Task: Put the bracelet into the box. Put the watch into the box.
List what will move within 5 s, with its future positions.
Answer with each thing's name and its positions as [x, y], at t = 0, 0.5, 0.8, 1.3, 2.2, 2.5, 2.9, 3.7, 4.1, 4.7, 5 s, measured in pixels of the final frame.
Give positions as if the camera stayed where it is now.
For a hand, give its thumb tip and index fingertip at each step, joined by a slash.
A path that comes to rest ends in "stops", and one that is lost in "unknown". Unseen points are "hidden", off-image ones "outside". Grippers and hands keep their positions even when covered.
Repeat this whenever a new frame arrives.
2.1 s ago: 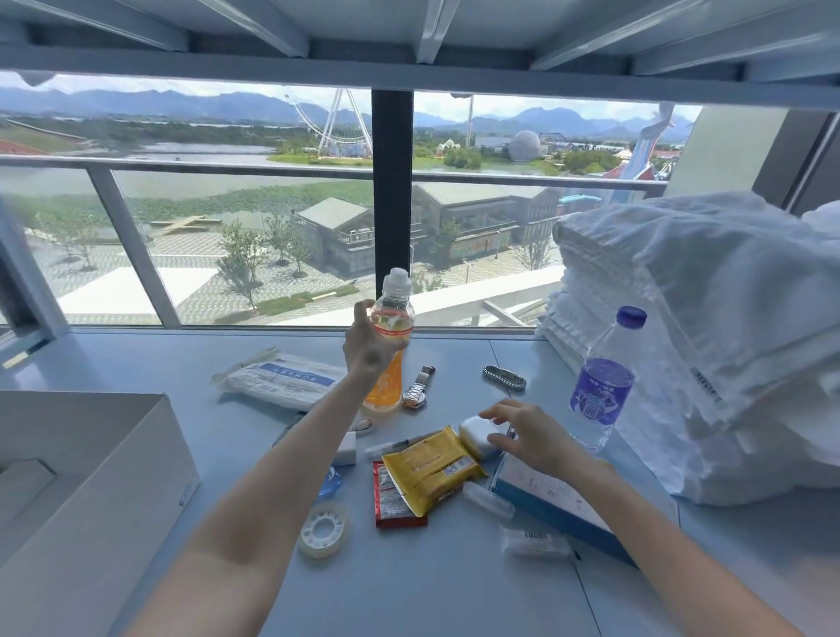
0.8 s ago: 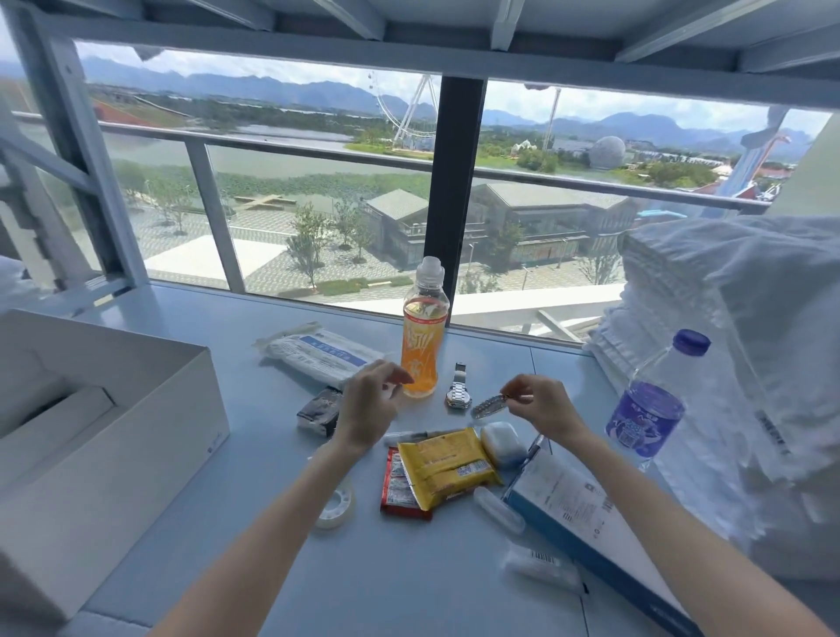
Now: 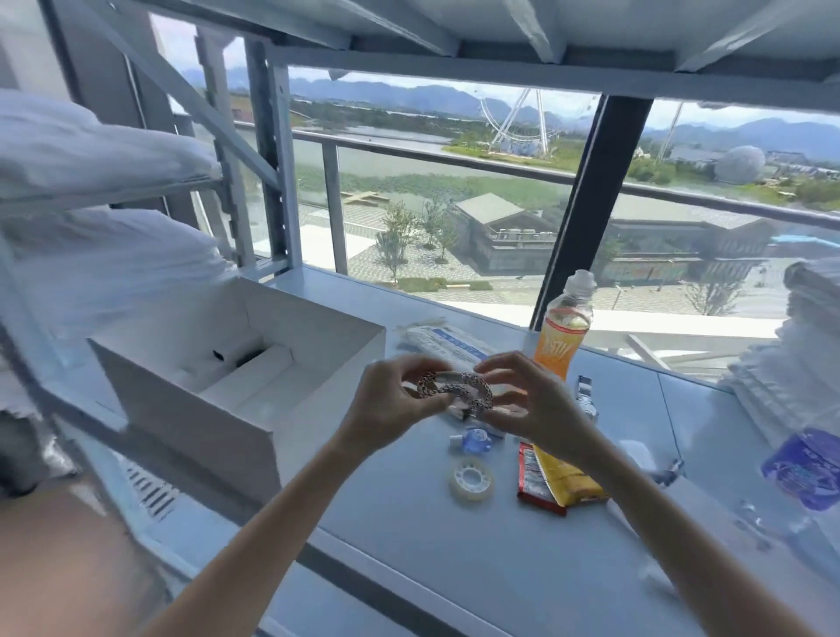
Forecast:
silver link band bracelet: [454, 389] [265, 378] [266, 334] [247, 347] [237, 366] [239, 363] [250, 358] stops
left hand: [452, 399]/[451, 369] [234, 395]/[242, 363] [190, 340]/[197, 328] [154, 331]/[117, 354] [156, 359]/[128, 368] [155, 357]/[128, 367] [207, 406]/[200, 408] [508, 578]/[518, 536] [518, 551]/[525, 534] [511, 531]/[522, 516] [508, 530]/[518, 514]
right hand: [477, 417]/[479, 377] [288, 390]/[286, 362] [274, 331]/[273, 314] [249, 333]/[249, 324] [224, 372]/[229, 379] [229, 361]/[225, 366] [333, 357]/[328, 353] [607, 551]/[597, 522] [609, 483]/[601, 467] [577, 422]/[581, 406] [573, 429]/[581, 413]

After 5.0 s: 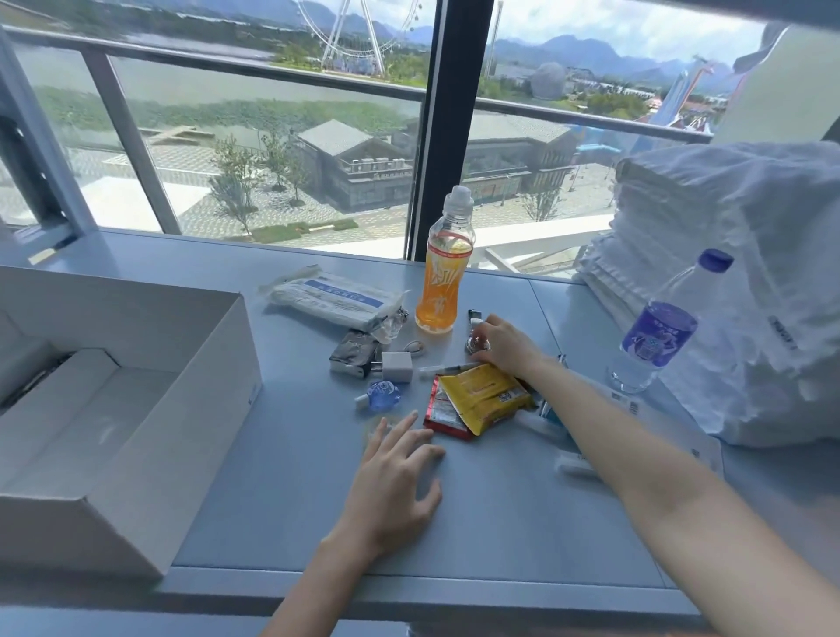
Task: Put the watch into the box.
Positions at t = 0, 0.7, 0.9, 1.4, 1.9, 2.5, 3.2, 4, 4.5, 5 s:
steel watch with dark dial: [475, 339] [476, 324] [467, 337] [458, 386] [383, 438] [25, 324] outside outside [27, 370] outside
left hand: [436, 477]/[441, 456] [429, 474]/[439, 456] [425, 429]/[419, 400] [450, 417]/[443, 397] [365, 461]/[346, 462] outside outside outside outside outside
right hand: [472, 353]/[476, 336] [489, 311]/[488, 305] [482, 320]/[476, 312] [471, 369]/[455, 366] [395, 439]/[380, 403] [41, 327]/[20, 270] outside/[6, 331] [18, 340]/[17, 314] [45, 363]/[55, 345] [23, 371]/[18, 345]

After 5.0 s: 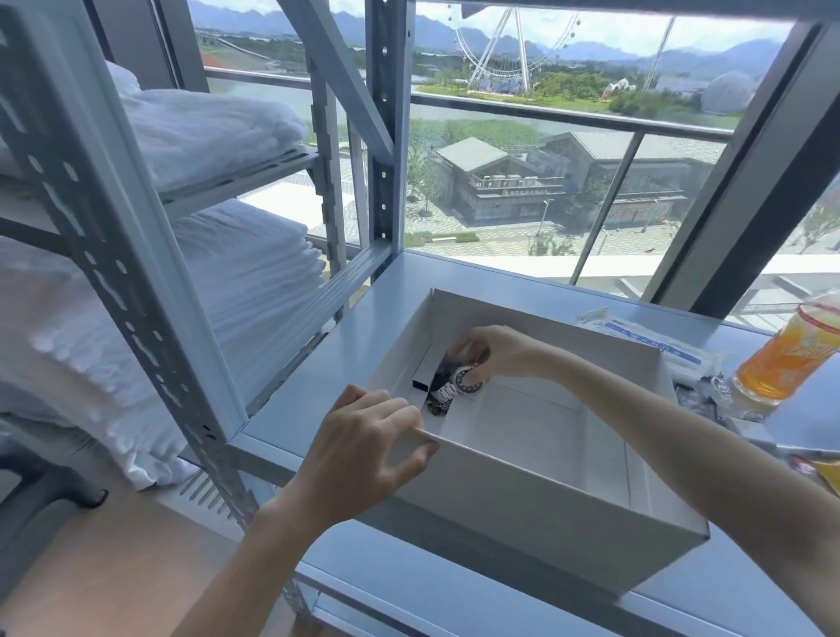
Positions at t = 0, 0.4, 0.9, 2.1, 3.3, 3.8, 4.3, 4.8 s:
steel watch with dark dial: [463, 381] [457, 368] [456, 360] [468, 387] [435, 389] [443, 395] stops
left hand: [434, 433]/[409, 440] [436, 433]/[412, 438] [436, 435]/[413, 438] [436, 434]/[412, 438] [435, 433]/[410, 441] [511, 447]/[481, 435] [743, 552]/[719, 491] outside/[821, 521]
right hand: [464, 380]/[453, 357] [457, 358]/[455, 338] [448, 346]/[451, 322] [461, 375]/[479, 371] [424, 399]/[426, 365] [522, 398]/[519, 352] outside/[823, 508] outside

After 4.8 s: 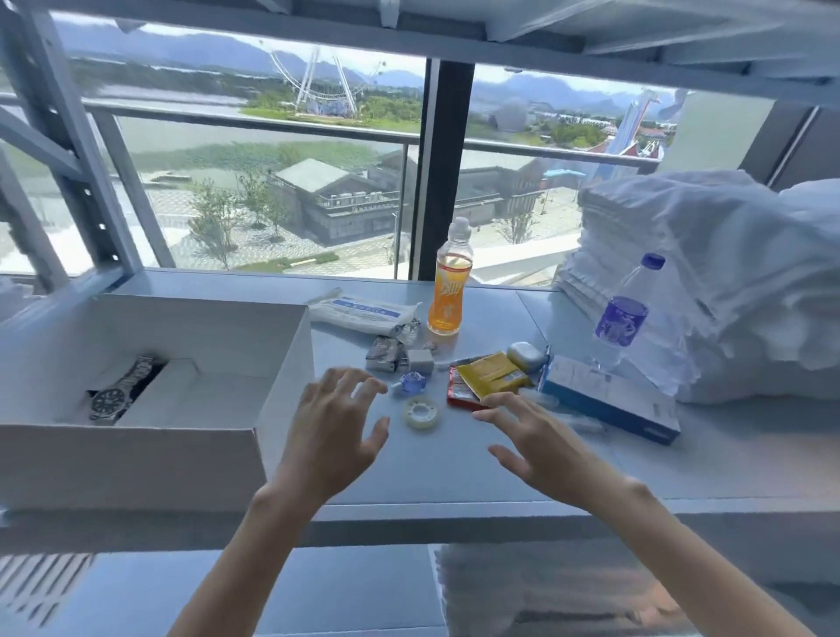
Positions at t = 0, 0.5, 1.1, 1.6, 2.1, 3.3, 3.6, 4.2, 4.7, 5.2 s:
silver chain bracelet: hidden hidden [414, 336] [403, 316] [421, 338] [449, 362] [391, 337] [214, 321] [132, 353] [144, 366]
left hand: [382, 420]/[379, 396] [419, 392]/[409, 356] [391, 337]/[371, 320] [394, 342]/[373, 320] [400, 372]/[387, 344] [392, 423]/[391, 382] [282, 392]/[279, 377] [90, 419]/[61, 440] [20, 414]/outside [25, 413]/outside
right hand: [490, 450]/[480, 417] [468, 390]/[452, 374] [446, 362]/[433, 349] [428, 332]/[409, 324] [434, 352]/[430, 346] [459, 354]/[460, 345] [399, 324]/[398, 315] [221, 302]/[214, 291] [136, 335]/[130, 331] [137, 353]/[139, 350]

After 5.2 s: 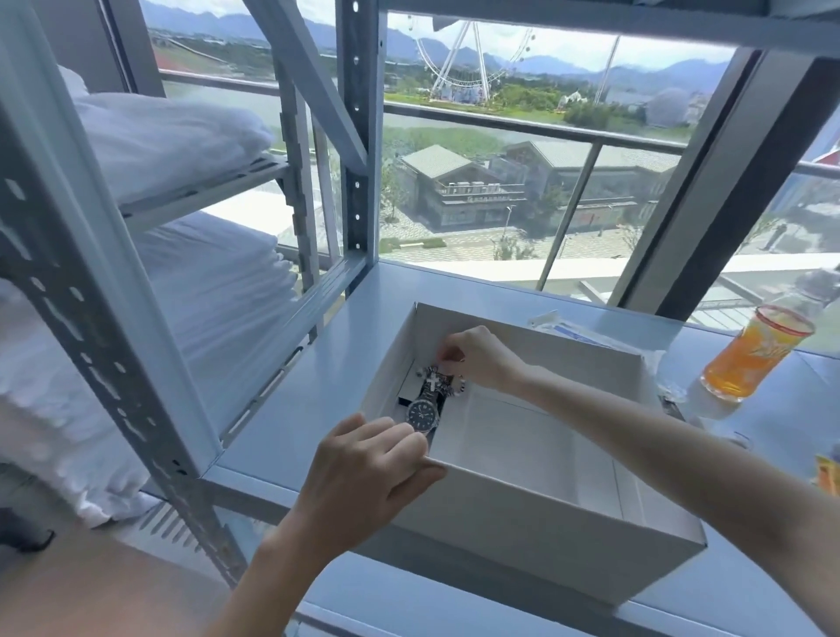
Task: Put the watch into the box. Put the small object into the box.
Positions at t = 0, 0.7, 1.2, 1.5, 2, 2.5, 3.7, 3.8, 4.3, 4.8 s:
left hand: [440, 449]/[399, 462] [468, 467]/[432, 478] [470, 466]/[432, 477] [477, 465]/[436, 476] [640, 537]/[605, 518] [832, 636]/[825, 594] outside/[820, 624] outside/[819, 623] [833, 627]/[801, 593] [835, 630]/[807, 601]
right hand: [442, 369]/[441, 365] [462, 393]/[461, 382] [447, 395]/[446, 382] [458, 390]/[459, 372] [704, 522]/[687, 488] outside outside outside outside outside

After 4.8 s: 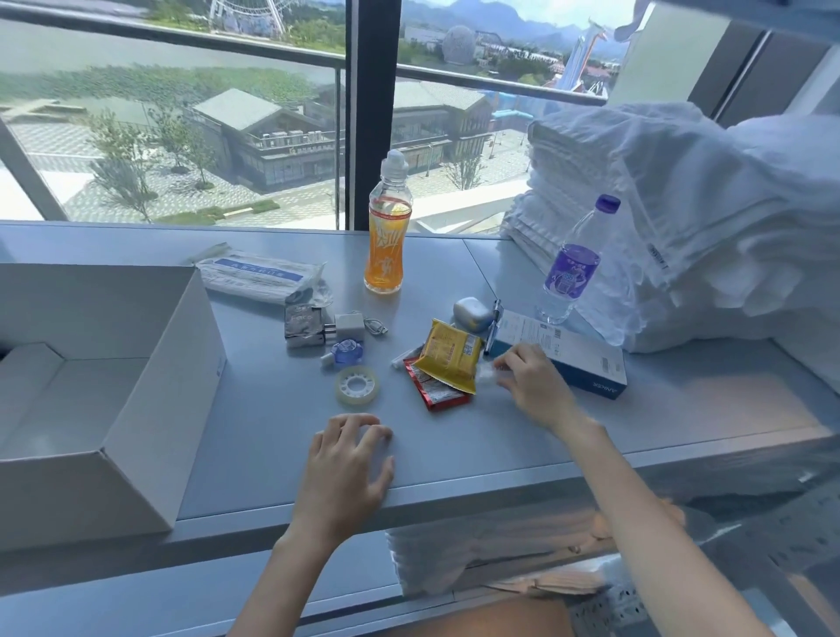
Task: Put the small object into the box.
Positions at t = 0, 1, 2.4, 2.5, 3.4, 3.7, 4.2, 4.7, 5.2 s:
small white wrapped roll: [492, 374] [445, 410] outside outside outside outside outside stops
left hand: [388, 459]/[385, 443] [338, 465]/[345, 452] outside outside outside outside outside [103, 460]/[81, 460] [126, 445]/[76, 463]
right hand: [500, 382]/[499, 369] [446, 425]/[443, 401] outside outside outside outside [142, 294]/[139, 295] [358, 368]/[351, 367] [320, 344]/[308, 351]

